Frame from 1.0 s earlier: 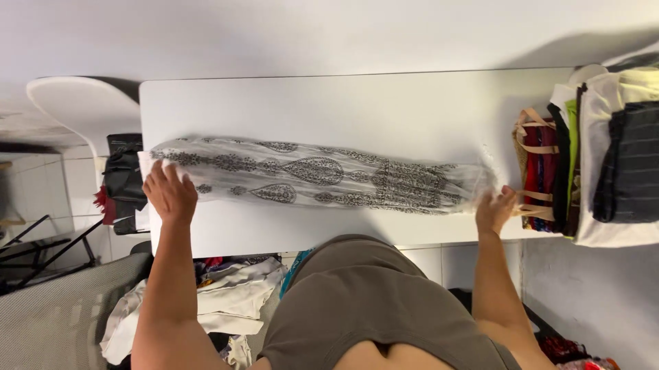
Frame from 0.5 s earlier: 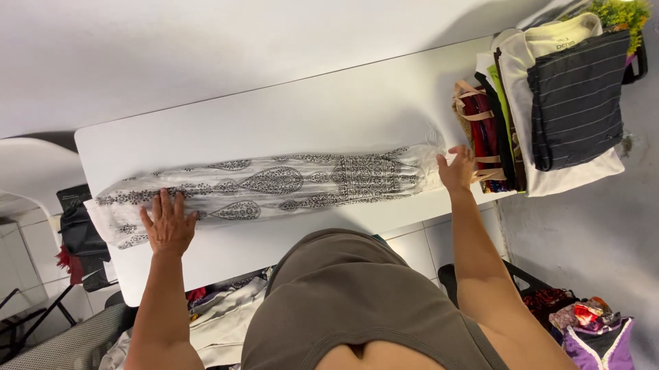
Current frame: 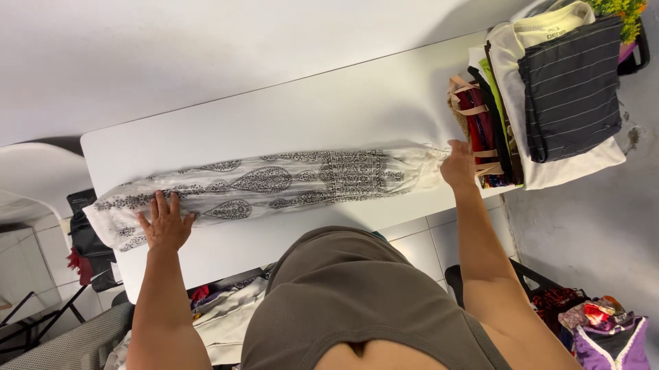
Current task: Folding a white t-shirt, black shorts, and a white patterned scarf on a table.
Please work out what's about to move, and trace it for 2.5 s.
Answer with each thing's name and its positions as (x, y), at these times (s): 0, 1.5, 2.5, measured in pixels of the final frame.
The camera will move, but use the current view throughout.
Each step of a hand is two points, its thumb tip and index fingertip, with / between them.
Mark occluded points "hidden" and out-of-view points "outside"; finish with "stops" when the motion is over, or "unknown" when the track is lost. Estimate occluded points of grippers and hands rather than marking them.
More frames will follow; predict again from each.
white patterned scarf: (268, 186) (241, 194) (222, 206)
left hand: (194, 213)/(173, 191) (235, 182)/(233, 200) (180, 228)/(171, 231)
right hand: (444, 160)/(449, 143) (330, 186)/(331, 165) (233, 192)/(225, 170)

